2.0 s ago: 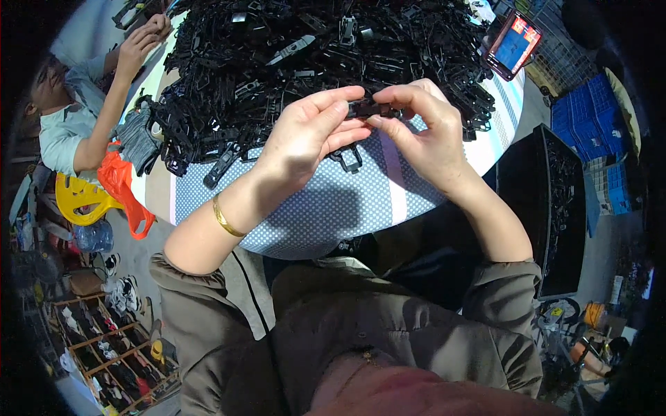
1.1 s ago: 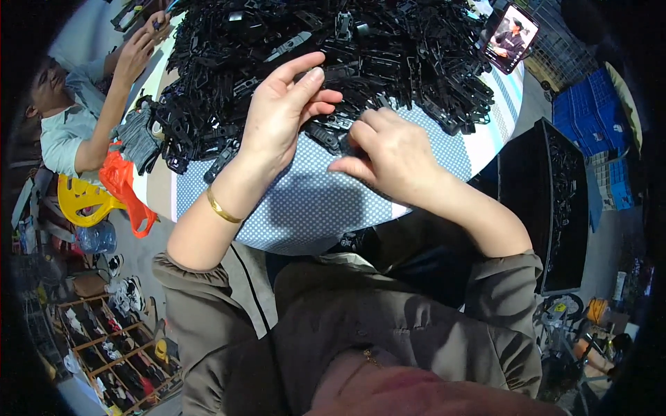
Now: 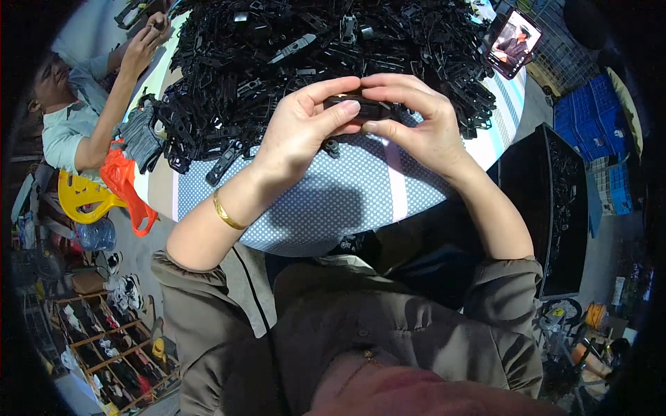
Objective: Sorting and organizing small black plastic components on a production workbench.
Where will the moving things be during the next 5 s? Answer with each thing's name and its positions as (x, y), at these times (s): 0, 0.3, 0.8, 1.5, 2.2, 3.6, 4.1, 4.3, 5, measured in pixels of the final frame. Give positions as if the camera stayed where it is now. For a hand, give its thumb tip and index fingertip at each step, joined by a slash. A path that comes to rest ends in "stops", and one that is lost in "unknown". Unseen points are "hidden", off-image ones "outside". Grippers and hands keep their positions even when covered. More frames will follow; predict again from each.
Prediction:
black plastic clip lever: (349, 104) (350, 95) (392, 220) hidden hidden hidden hidden hidden hidden
black plastic buckle frame: (373, 108) (376, 98) (400, 214) hidden hidden hidden hidden hidden hidden
black plastic clip lever: hidden hidden hidden hidden (304, 54) (342, 106) (354, 108) (354, 104) (353, 90)
small black plastic insert: hidden hidden hidden hidden (387, 111) (365, 103) hidden hidden hidden
left hand: (355, 105)/(357, 86) (354, 108)/(356, 72) (310, 148)/(322, 121) (295, 67)/(293, 53) (293, 61)/(300, 41) (351, 111)/(351, 84) (348, 109)/(354, 80) (342, 102)/(342, 67) (338, 97)/(344, 76)
right hand: (373, 128)/(366, 91) (377, 117)/(365, 94) (406, 224)/(409, 207) (385, 154)/(384, 138) (391, 124)/(393, 108) (386, 113)/(381, 99) (379, 123)/(367, 107) (368, 126)/(359, 106) (376, 153)/(372, 124)

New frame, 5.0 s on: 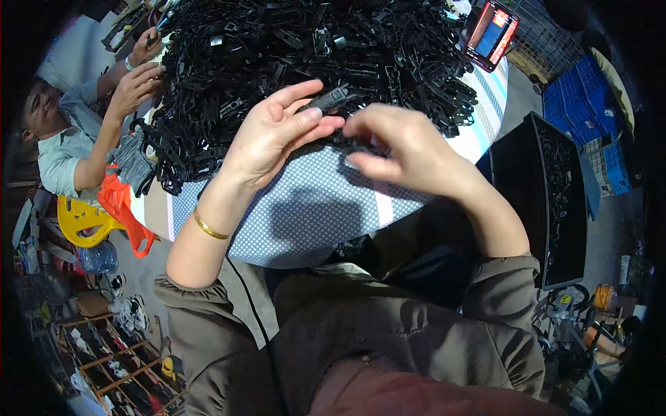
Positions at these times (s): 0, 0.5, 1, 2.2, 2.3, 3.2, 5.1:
black plastic buckle frame: (352, 160) (367, 107) (358, 115) (345, 105) (346, 106) (339, 113) hidden
black plastic clip lever: (329, 101) (344, 115) (342, 126) (335, 110) (336, 113) (322, 115) hidden
left hand: (314, 110)/(321, 88) (330, 116)/(340, 104) (333, 125)/(344, 111) (316, 108)/(331, 98) (316, 110)/(331, 100) (329, 118)/(333, 80) (332, 121)/(336, 128)
right hand: (356, 160)/(349, 133) (369, 121)/(364, 83) (370, 123)/(356, 97) (372, 109)/(367, 87) (369, 115)/(364, 92) (360, 125)/(353, 106) (366, 123)/(360, 108)

